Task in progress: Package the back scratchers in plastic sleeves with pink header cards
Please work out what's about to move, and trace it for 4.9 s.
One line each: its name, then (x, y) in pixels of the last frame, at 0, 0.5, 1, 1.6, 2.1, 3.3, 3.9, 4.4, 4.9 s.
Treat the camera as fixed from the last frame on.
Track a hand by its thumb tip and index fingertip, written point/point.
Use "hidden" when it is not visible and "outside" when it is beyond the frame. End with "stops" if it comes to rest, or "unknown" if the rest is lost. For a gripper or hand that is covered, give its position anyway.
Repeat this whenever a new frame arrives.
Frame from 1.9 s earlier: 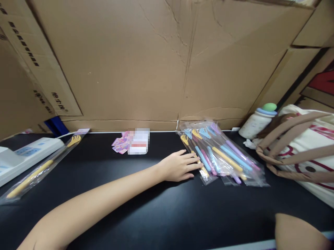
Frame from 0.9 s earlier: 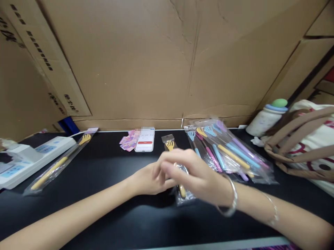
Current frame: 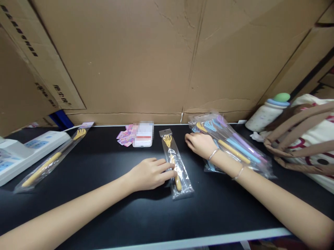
yellow back scratcher in clear plastic sleeve: (173, 161) (170, 158) (170, 157) (167, 152) (168, 151) (167, 154) (167, 154) (167, 153) (167, 150)
left hand: (166, 173)/(174, 173) (165, 169)/(171, 168) (165, 168)/(170, 167) (163, 164)/(169, 161) (166, 170)/(177, 167) (170, 177)/(171, 179) (167, 173)/(170, 172) (164, 170)/(163, 169) (164, 168)/(161, 168)
right hand: (187, 141)/(188, 142) (176, 150)/(176, 150) (176, 151)/(176, 150) (176, 151)/(176, 151) (176, 151)/(176, 151) (176, 151)/(175, 150) (174, 168)/(173, 163) (173, 182)/(172, 167) (172, 169)/(169, 168)

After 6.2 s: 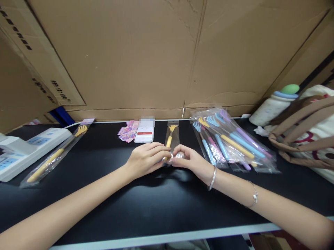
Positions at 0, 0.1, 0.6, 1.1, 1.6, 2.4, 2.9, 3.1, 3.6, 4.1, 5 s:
yellow back scratcher in clear plastic sleeve: (169, 144) (168, 145) (171, 154) (169, 156) (169, 156) (169, 156) (169, 156) (169, 157) (169, 157) (173, 168) (177, 176)
pink header card with white back: hidden hidden hidden hidden hidden hidden (126, 117) (140, 120) (172, 150) (182, 131) (187, 128)
left hand: (165, 158)/(169, 156) (166, 160)/(168, 157) (169, 178)/(173, 179) (165, 190)/(169, 175) (131, 132)/(133, 125) (128, 131)/(129, 128) (122, 118)/(121, 115) (136, 121)/(135, 119) (166, 153)/(165, 150) (173, 170)/(178, 159) (172, 138)/(174, 136)
right hand: (169, 160)/(173, 156) (169, 162)/(172, 157) (182, 175)/(177, 171) (176, 184)/(177, 173) (175, 181)/(177, 173) (175, 176)/(175, 169) (176, 174)/(175, 169) (177, 159)/(176, 156) (174, 153)/(174, 147) (183, 133)/(184, 131) (188, 130)/(187, 126)

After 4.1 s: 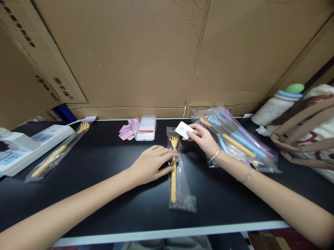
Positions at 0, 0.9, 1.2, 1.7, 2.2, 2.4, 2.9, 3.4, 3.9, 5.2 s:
yellow back scratcher in clear plastic sleeve: (174, 166) (178, 174) stops
pink header card with white back: (184, 130) (189, 126) (187, 128) (183, 134) (180, 138) (180, 138) (180, 138) (180, 135) (179, 129) (176, 133)
left hand: (174, 168)/(180, 157) (174, 136)/(176, 134) (170, 130)/(173, 130) (171, 124)/(174, 125) (174, 125)/(176, 128) (174, 126)/(176, 128) (174, 127)/(178, 128) (174, 135)/(179, 127) (173, 134)/(177, 127) (173, 139)/(180, 128)
right hand: (185, 132)/(185, 130) (190, 128)/(189, 125) (188, 130)/(188, 127) (183, 137)/(185, 134) (181, 139)/(182, 137) (181, 139)/(182, 138) (181, 139)/(181, 138) (182, 135)/(182, 135) (180, 129)/(180, 129) (178, 131)/(177, 131)

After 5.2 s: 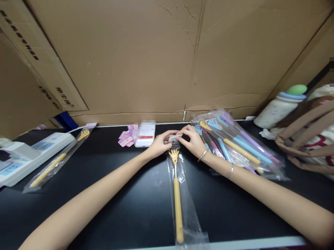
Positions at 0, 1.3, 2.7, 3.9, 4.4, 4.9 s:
left hand: (172, 145)/(179, 133) (174, 144)/(180, 133) (174, 135)/(178, 131) stops

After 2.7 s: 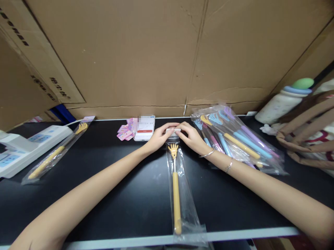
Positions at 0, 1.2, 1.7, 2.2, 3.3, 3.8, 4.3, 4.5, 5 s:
right hand: (176, 131)/(173, 132) (179, 130)/(175, 131) (179, 129)/(176, 130) (178, 131)/(175, 131) (179, 126)/(179, 129) stops

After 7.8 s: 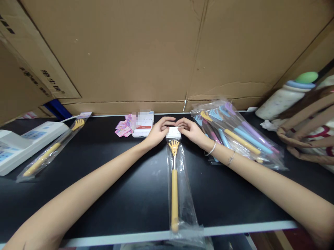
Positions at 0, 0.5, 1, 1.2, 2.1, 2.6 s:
left hand: (169, 130)/(175, 120) (173, 128)/(174, 121) (174, 127)/(173, 123) (174, 127)/(173, 125) (172, 132)/(174, 129) (171, 131)/(176, 131)

